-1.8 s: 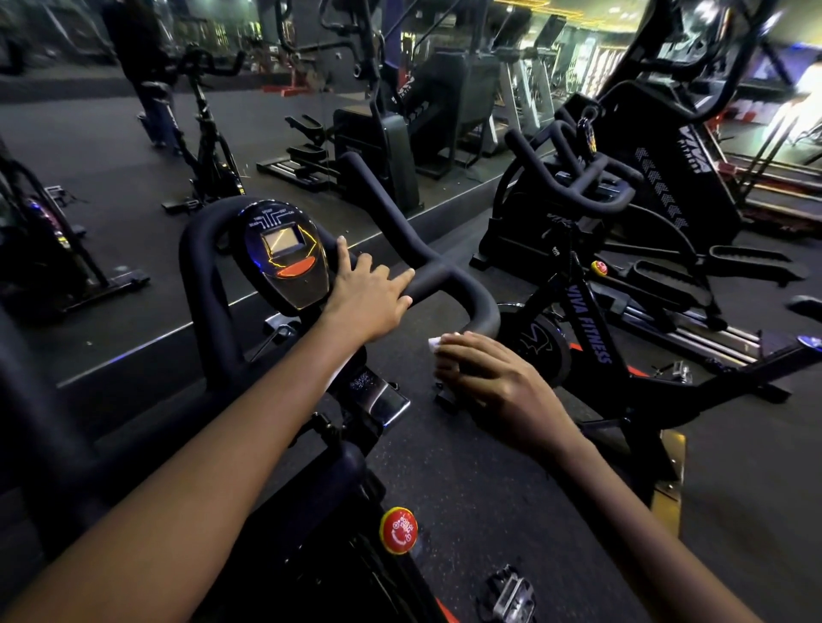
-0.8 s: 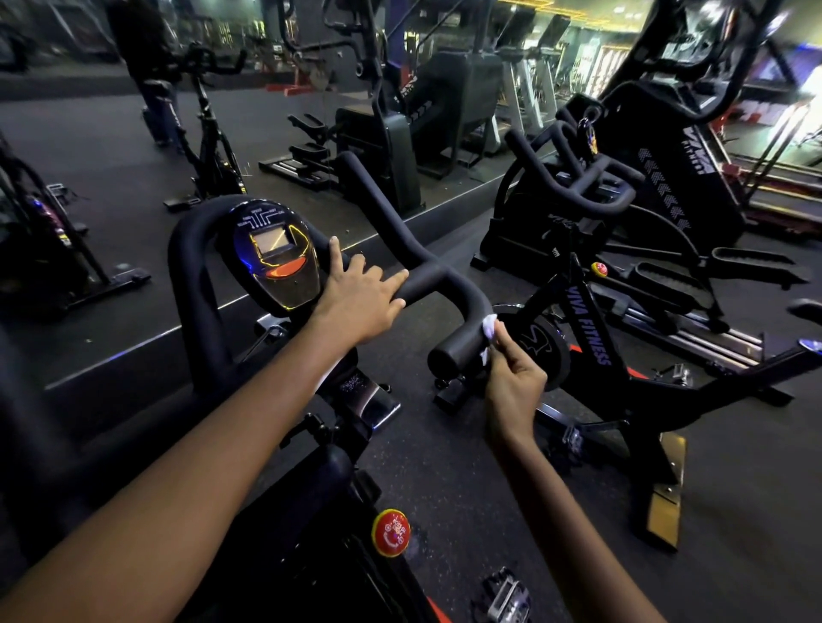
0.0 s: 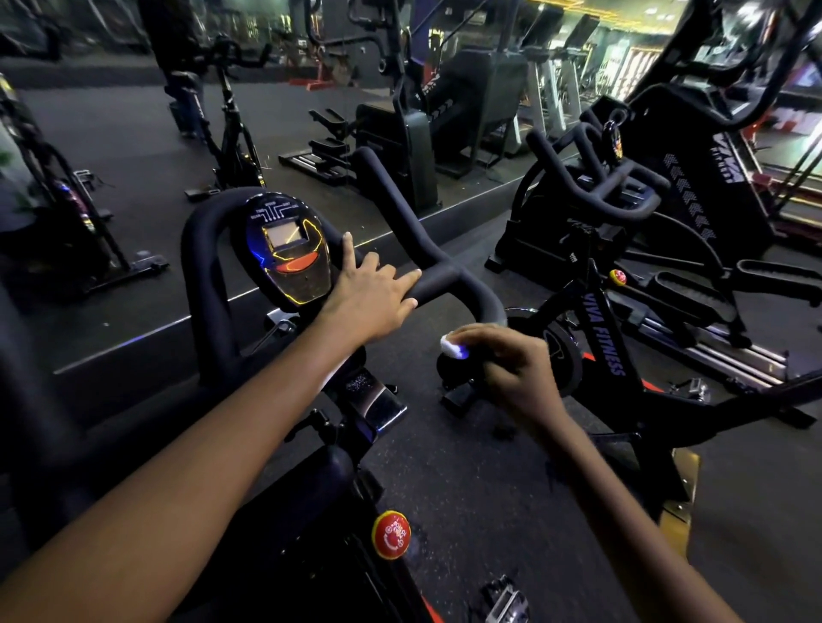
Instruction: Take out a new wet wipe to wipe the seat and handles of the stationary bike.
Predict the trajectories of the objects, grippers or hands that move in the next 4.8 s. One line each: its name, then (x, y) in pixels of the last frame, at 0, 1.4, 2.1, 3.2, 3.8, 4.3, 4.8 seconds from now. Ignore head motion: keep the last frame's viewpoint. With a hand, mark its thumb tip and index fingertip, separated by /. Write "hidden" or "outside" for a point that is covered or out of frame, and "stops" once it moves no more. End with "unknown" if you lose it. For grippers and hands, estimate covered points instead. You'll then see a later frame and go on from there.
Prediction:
white wet wipe: (453, 347) (468, 322) (348, 375) (334, 410) (372, 353) (282, 339) (329, 251)
left hand: (417, 293)/(418, 257) (419, 296)/(423, 258) (260, 378)/(254, 345) (269, 392)/(240, 314) (270, 390)/(232, 307) (269, 390)/(219, 301) (270, 388)/(221, 304)
right hand: (485, 365)/(451, 342) (466, 321)/(471, 316) (351, 376)/(365, 380) (340, 412)/(337, 406) (383, 348)/(385, 353) (286, 338)/(290, 333) (341, 261)/(334, 254)

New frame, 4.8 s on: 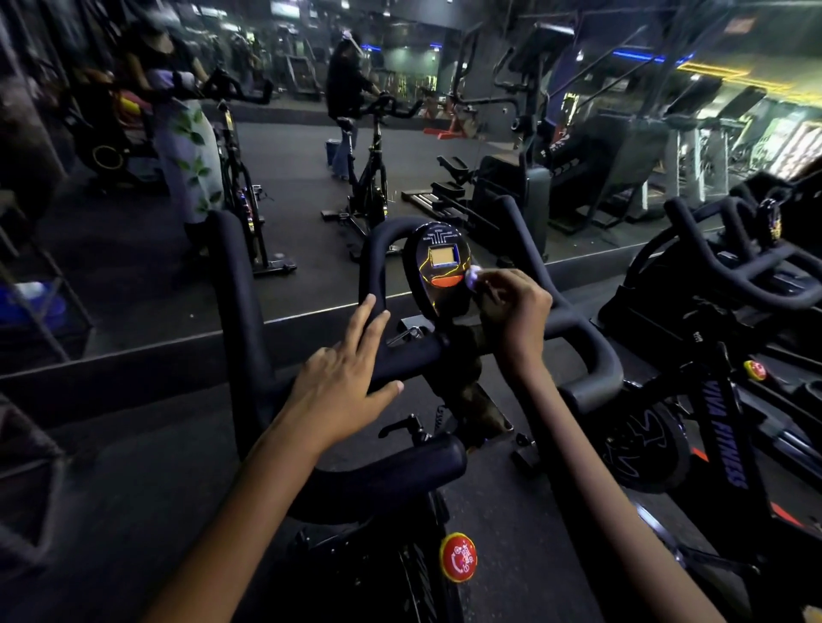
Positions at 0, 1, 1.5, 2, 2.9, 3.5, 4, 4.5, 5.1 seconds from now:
white wet wipe: (473, 276) (439, 243) (435, 219) (448, 219) (413, 269) (442, 298) (436, 259) (450, 250) (466, 243)
left hand: (405, 376)/(385, 300) (400, 357)/(379, 293) stops
right hand: (481, 286)/(476, 279) (438, 259)/(436, 250) (435, 232)/(433, 215) (449, 237)/(441, 222) (421, 312)/(410, 302) (447, 311)/(442, 299) (438, 273)/(433, 261) (447, 266)/(447, 258) (477, 262)/(467, 241)

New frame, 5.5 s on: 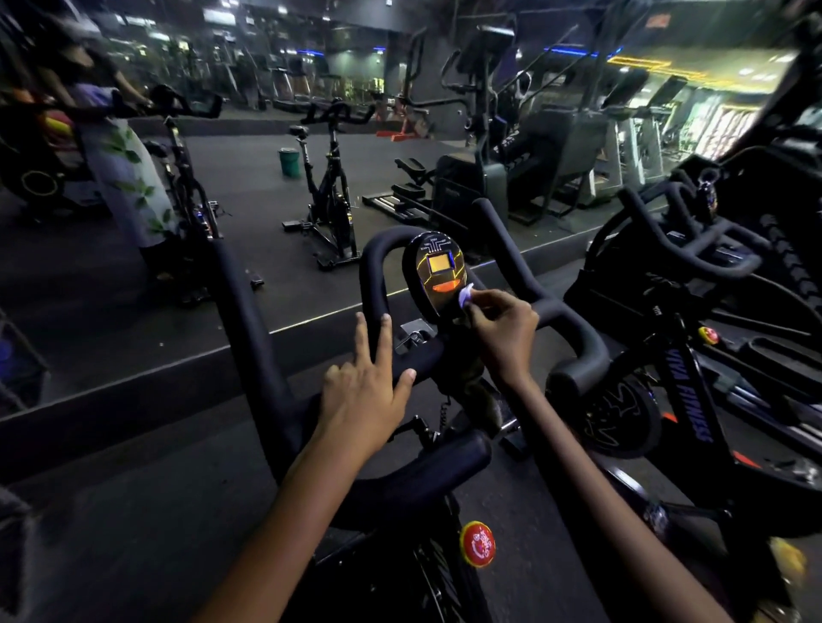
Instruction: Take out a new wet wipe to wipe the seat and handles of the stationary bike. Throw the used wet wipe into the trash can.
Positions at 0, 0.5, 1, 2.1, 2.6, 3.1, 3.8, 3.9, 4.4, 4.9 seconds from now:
white wet wipe: (465, 297) (449, 317) (508, 453) hidden hidden hidden hidden hidden hidden hidden
left hand: (414, 363)/(385, 305) (411, 370)/(382, 312) (432, 458)/(424, 402) outside unknown
right hand: (469, 303)/(466, 296) (450, 311)/(451, 323) (519, 448)/(510, 448) unknown

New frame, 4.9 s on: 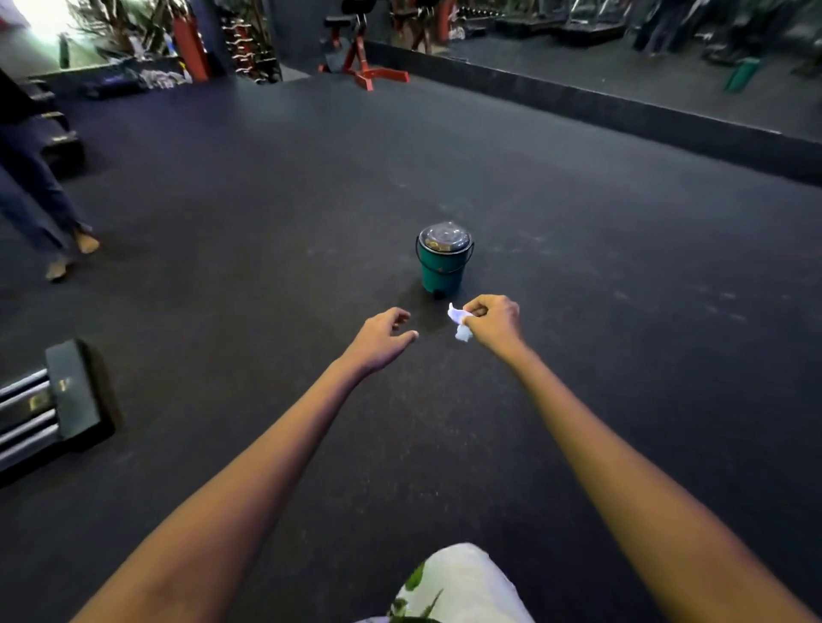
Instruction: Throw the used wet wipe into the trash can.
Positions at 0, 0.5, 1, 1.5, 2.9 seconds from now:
white wet wipe: (460, 321) (473, 188) (460, 147) (451, 142) (446, 175)
left hand: (414, 337)/(406, 321) (439, 193)/(433, 186) (436, 152)/(432, 148) (436, 142)/(433, 141) (430, 171)/(429, 173)
right hand: (452, 314)/(461, 320) (468, 180)/(474, 186) (458, 142)/(463, 149) (451, 138)/(453, 141) (450, 173)/(449, 175)

